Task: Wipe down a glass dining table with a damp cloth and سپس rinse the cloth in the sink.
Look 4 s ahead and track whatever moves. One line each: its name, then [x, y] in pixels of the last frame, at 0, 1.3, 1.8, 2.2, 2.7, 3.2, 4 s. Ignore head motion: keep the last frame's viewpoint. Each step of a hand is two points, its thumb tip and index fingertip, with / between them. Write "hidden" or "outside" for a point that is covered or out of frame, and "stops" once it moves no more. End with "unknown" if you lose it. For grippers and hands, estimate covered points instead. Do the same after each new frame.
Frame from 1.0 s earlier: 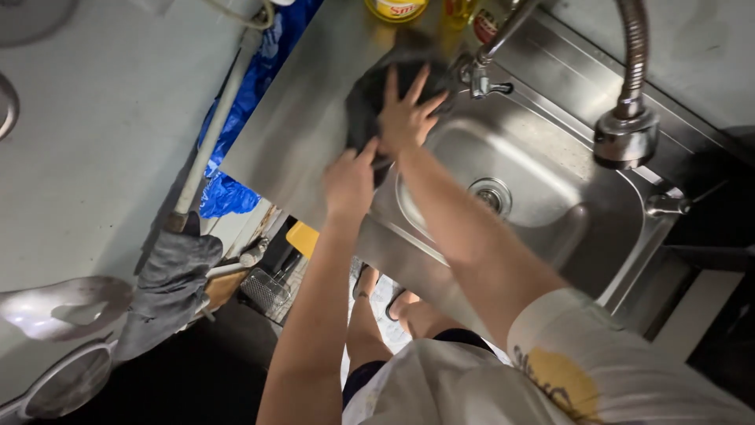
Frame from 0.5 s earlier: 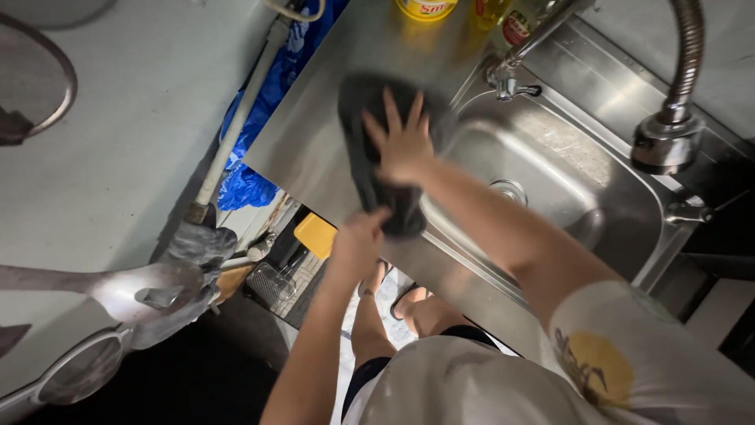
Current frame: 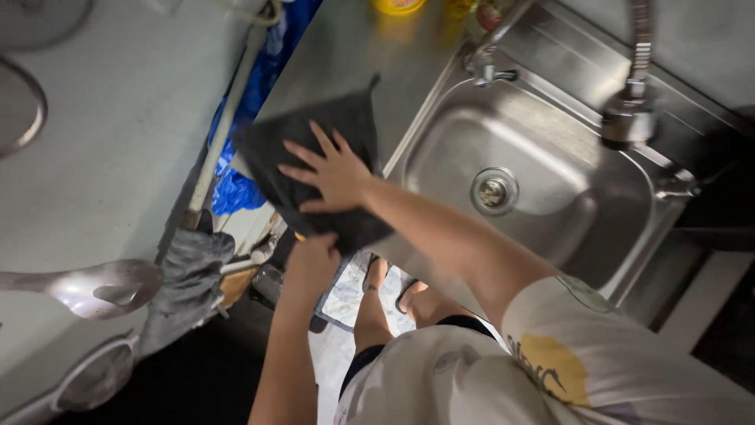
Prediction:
dark grey wiping cloth: [316, 165] [615, 344] outside outside outside outside [193, 347]
left hand: [332, 247]/[331, 240] [541, 317]/[577, 295] [571, 389]/[579, 382] [612, 399]/[610, 382] [434, 399]/[443, 390] [336, 381]/[342, 351] [146, 284]/[162, 276]
right hand: [305, 214]/[281, 171] [597, 322]/[649, 317] [647, 417]/outside outside/[643, 407] [498, 377]/[497, 360] [383, 361]/[371, 355] [338, 342]/[329, 326]

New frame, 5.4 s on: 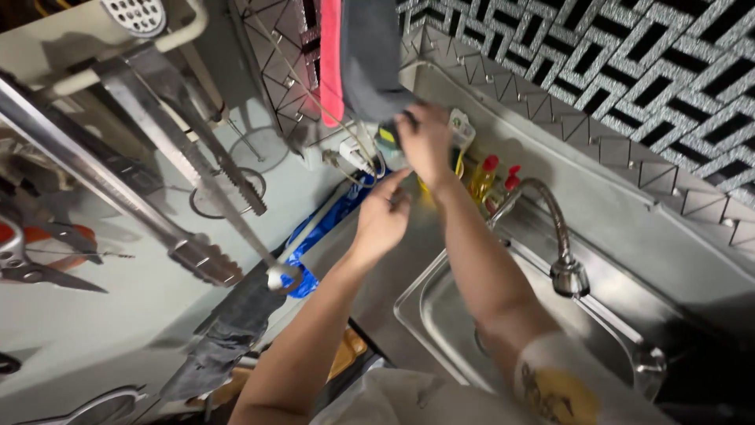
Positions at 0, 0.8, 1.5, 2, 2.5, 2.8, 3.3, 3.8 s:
grey hand towel: [373, 61] [397, 86] [376, 96] [380, 111] [396, 105] [384, 117] [418, 102] [427, 119]
left hand: [404, 198]/[406, 172] [396, 79]/[413, 44] [387, 72]/[397, 41] [376, 71]/[379, 38] [400, 85]/[414, 71] [406, 109]/[433, 85] [411, 118]/[446, 113] [471, 156]/[455, 127]
right hand: [401, 118]/[410, 110] [373, 103]/[401, 27] [520, 114]/[447, 63] [506, 109]/[431, 90] [444, 138]/[420, 97] [449, 117]/[461, 88] [418, 136]/[452, 88] [452, 137]/[433, 117]

